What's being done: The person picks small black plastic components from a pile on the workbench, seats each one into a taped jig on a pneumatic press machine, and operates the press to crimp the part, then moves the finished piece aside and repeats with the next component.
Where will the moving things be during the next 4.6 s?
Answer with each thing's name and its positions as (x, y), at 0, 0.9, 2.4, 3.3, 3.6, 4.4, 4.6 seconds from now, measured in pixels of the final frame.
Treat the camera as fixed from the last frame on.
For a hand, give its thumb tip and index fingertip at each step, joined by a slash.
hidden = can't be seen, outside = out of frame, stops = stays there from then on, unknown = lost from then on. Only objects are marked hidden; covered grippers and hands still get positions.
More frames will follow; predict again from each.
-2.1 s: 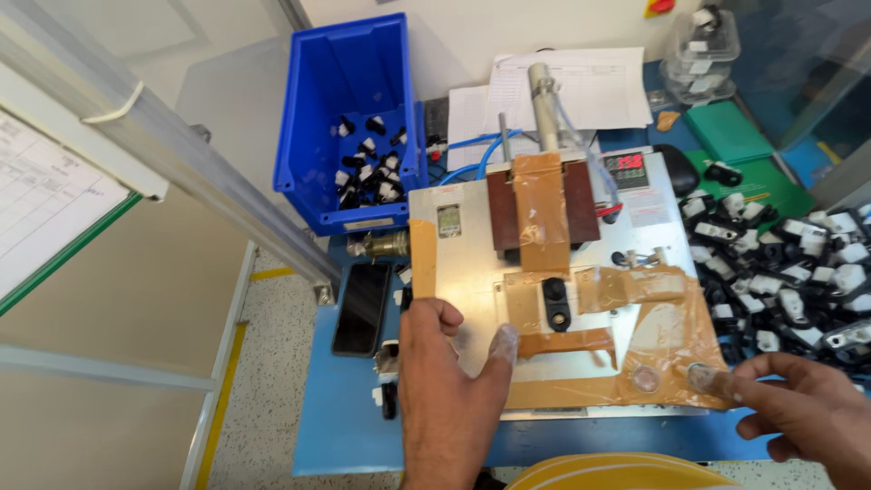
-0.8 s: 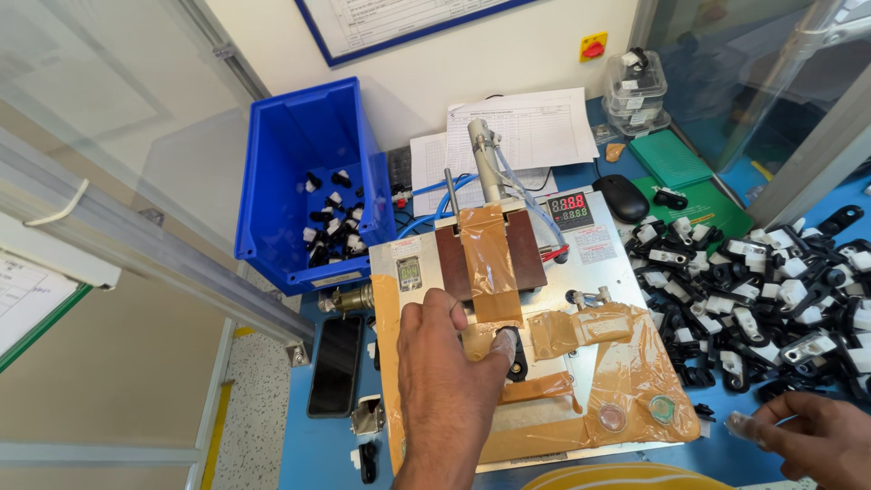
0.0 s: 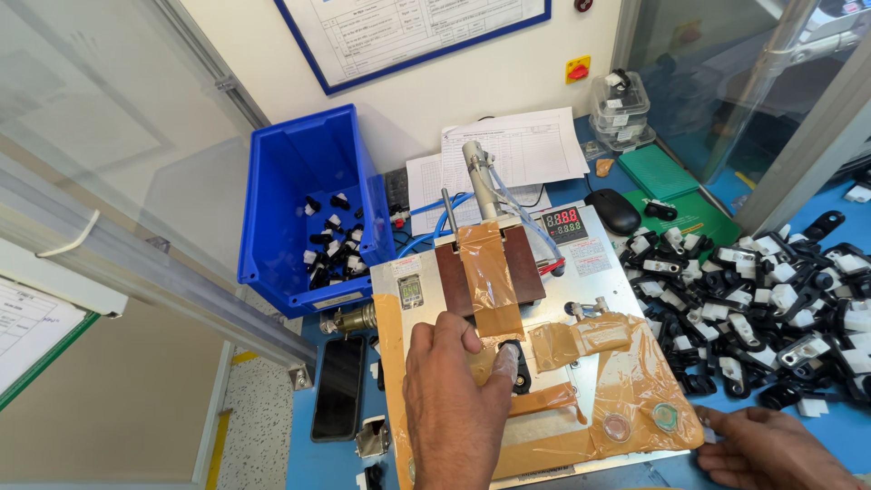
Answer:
black and white plastic component: (519, 369) (527, 368) (421, 282) hidden hidden hidden hidden
black and white plastic component: hidden (757, 439) (527, 373) (522, 368) stops
left hand: (509, 360)/(474, 342) (521, 369)/(508, 339) (412, 291)/(396, 271) (306, 252)/(284, 235) (484, 418)/(475, 383) (531, 358)/(490, 348) (521, 359)/(485, 346)
right hand: (705, 410)/(725, 434) (712, 404)/(738, 407) (553, 369)/(569, 355) (707, 420)/(751, 408) (739, 424)/(754, 443) (690, 411)/(729, 429) (685, 408)/(730, 424)

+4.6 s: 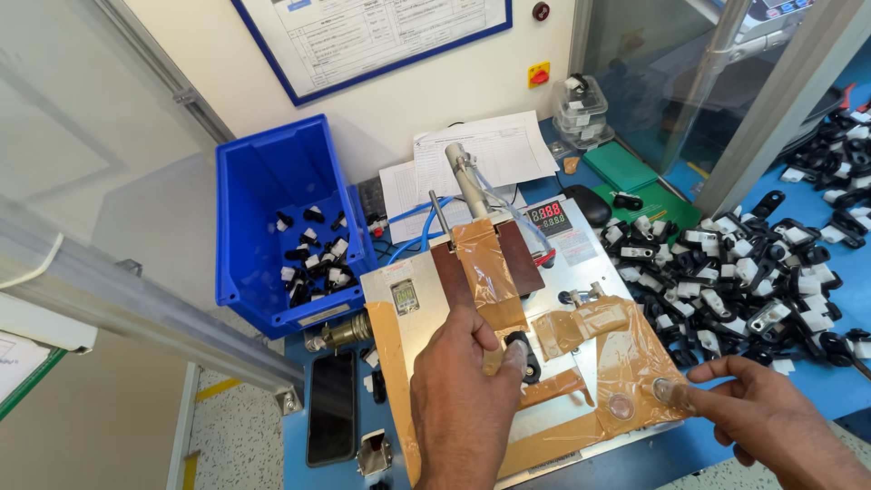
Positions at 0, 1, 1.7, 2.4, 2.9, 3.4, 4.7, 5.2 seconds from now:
black and white plastic component: (525, 358) (525, 358) (525, 358) (525, 358) (525, 358) (534, 366) (479, 310) (389, 385)
black and white plastic component: hidden hidden (718, 231) (719, 364) (720, 458) hidden (570, 361) (552, 359)
left hand: (520, 351)/(484, 342) (514, 343)/(473, 349) (516, 350)/(474, 343) (520, 344)/(478, 345) (520, 351)/(491, 334) (527, 357)/(517, 333) (482, 318)/(449, 300) (389, 377)/(347, 374)
right hand: (667, 384)/(706, 395) (675, 332)/(695, 335) (677, 256)/(691, 236) (705, 241)/(717, 196) (709, 459)/(667, 397) (719, 488)/(685, 399) (579, 367)/(594, 346) (528, 343)/(543, 333)

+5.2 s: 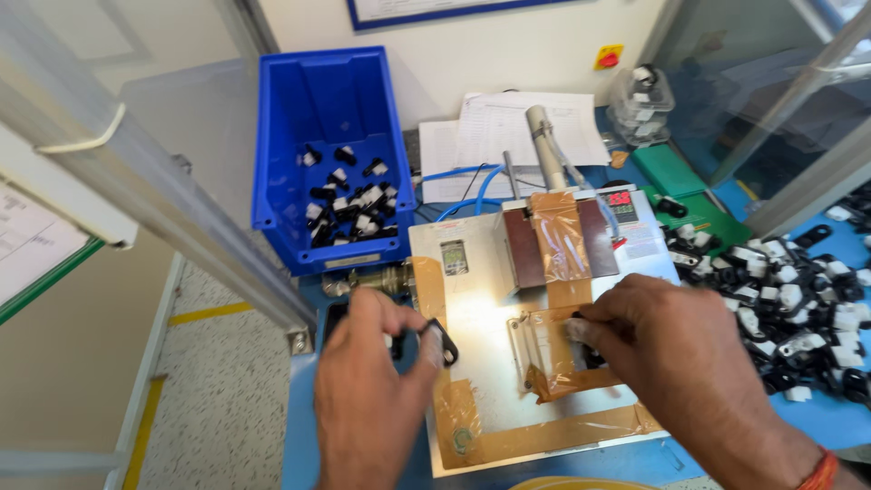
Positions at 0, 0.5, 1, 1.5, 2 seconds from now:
left hand: (430, 336)/(392, 324) (331, 132)/(307, 130) (475, 441)/(431, 425) (471, 439)/(427, 433) (456, 405)/(416, 411)
right hand: (576, 327)/(592, 320) (658, 394)/(667, 357) outside/(674, 409) (610, 352)/(645, 351) (612, 342)/(642, 345)

